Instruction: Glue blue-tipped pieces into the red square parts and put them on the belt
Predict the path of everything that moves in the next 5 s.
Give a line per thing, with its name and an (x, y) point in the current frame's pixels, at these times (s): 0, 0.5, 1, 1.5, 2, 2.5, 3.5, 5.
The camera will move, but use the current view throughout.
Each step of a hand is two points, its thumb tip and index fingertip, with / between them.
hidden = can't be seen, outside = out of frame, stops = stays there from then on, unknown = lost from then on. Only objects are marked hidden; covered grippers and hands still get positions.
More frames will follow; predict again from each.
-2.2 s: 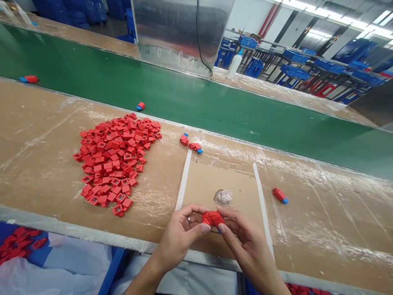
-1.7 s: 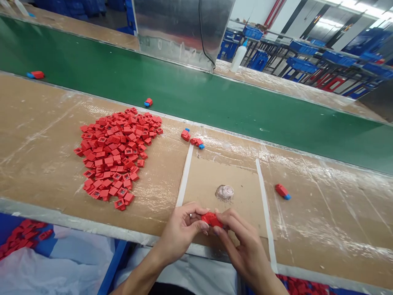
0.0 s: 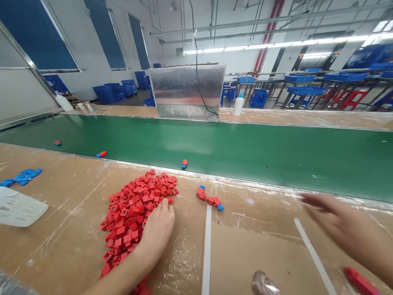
red piece with blue tip: (184, 165) (183, 163) (248, 205) (310, 246) (313, 266) outside outside outside
left hand: (160, 216)/(169, 214) (160, 215)/(166, 210) (163, 214)/(170, 208) (190, 269)/(198, 273) outside outside outside outside
right hand: (290, 192)/(284, 189) (187, 167)/(190, 165) (254, 199)/(257, 202) (291, 227)/(284, 216) (292, 238)/(296, 240) (323, 294)/(310, 281) outside/(288, 282) outside

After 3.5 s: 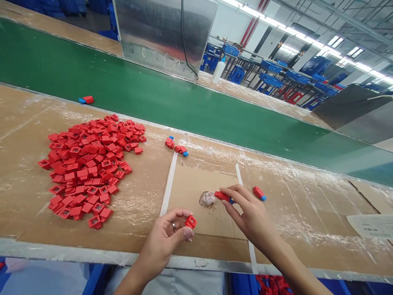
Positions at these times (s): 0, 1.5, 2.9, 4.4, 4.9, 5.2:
red piece with blue tip: (223, 197) (199, 227) (210, 231) hidden hidden hidden
red square part: hidden hidden hidden hidden (146, 182) (143, 190)
left hand: (193, 228)/(192, 217) (195, 232)/(195, 220) (198, 233)/(199, 216) (160, 146)/(157, 137) (149, 183)/(154, 176) unknown
right hand: (226, 198)/(219, 191) (206, 230)/(201, 216) (207, 234)/(203, 222) unknown

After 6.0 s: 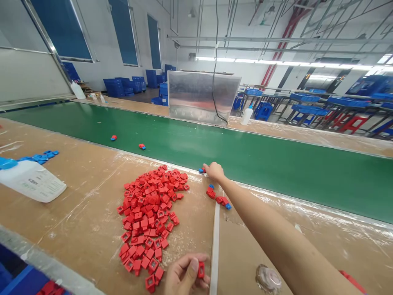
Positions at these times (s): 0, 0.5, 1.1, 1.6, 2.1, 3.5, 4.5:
red piece with blue tip: (203, 170) (203, 167) (304, 251) outside outside outside outside
red square part: (200, 270) (205, 279) (247, 291) outside outside outside outside
left hand: (199, 256)/(205, 258) (203, 261)/(210, 274) outside/(249, 277) outside outside outside outside
right hand: (204, 167)/(207, 167) (199, 166)/(201, 162) (288, 240)/(283, 240) (313, 280)/(300, 271) (307, 287)/(296, 277) outside/(306, 284) outside

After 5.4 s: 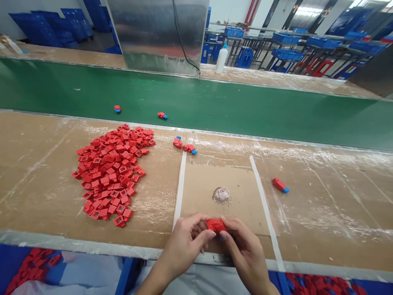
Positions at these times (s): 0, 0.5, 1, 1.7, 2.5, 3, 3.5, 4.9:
red piece with blue tip: (162, 116) (162, 116) (162, 116) (162, 116) (162, 116) (162, 116) (162, 116) (240, 190)
left hand: (215, 231)/(219, 225) (212, 229)/(217, 232) (215, 234)/(215, 221) (211, 234)/(217, 231) (214, 229)/(211, 213) (155, 153)/(152, 147) (156, 153)/(157, 153) (215, 218)/(211, 203)
right hand: (223, 233)/(218, 224) (220, 234)/(213, 233) (223, 233)/(219, 227) (220, 235)/(214, 235) (226, 231)/(219, 224) unknown

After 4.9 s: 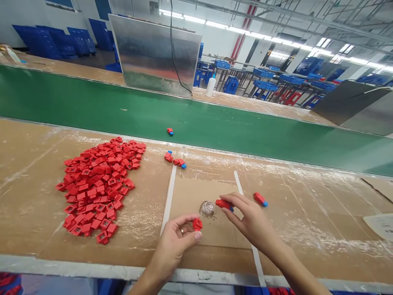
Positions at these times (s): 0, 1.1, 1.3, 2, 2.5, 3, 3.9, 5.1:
red piece with blue tip: (224, 204) (215, 208) (214, 205) (208, 221) (200, 235) (199, 240) (210, 241) hidden
red square part: (197, 224) (193, 231) (193, 231) (196, 233) (196, 236) (195, 240) (199, 238) hidden
left hand: (201, 232)/(199, 217) (198, 236)/(200, 223) (197, 235)/(199, 223) (199, 240)/(199, 227) (200, 244)/(201, 230) (202, 243)/(204, 233) (203, 249)/(201, 223) (134, 162)/(133, 164)
right hand: (225, 207)/(220, 200) (219, 209)/(213, 204) (219, 208)/(214, 201) (220, 226)/(215, 214) (209, 241)/(205, 226) (207, 244)/(198, 237) (214, 244)/(208, 232) unknown

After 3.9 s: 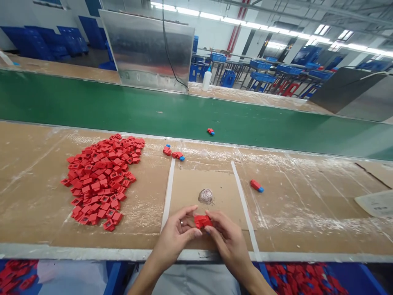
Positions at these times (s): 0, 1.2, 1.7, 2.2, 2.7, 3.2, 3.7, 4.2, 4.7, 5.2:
red piece with blue tip: (211, 131) (211, 131) (225, 128) (231, 141) (242, 216) (243, 208) (214, 190) (210, 191) (207, 191) (206, 187)
red square part: hidden hidden (133, 166) (149, 185) (153, 200) (161, 213) (190, 209) (193, 213) stops
left hand: (202, 230)/(200, 209) (134, 157)/(133, 159) (136, 166)/(135, 167) (152, 185)/(156, 178) (149, 205)/(164, 194) (159, 214)/(165, 205) (194, 214)/(193, 203) (198, 219)/(196, 207) (195, 221)/(194, 207) (196, 222)/(194, 211)

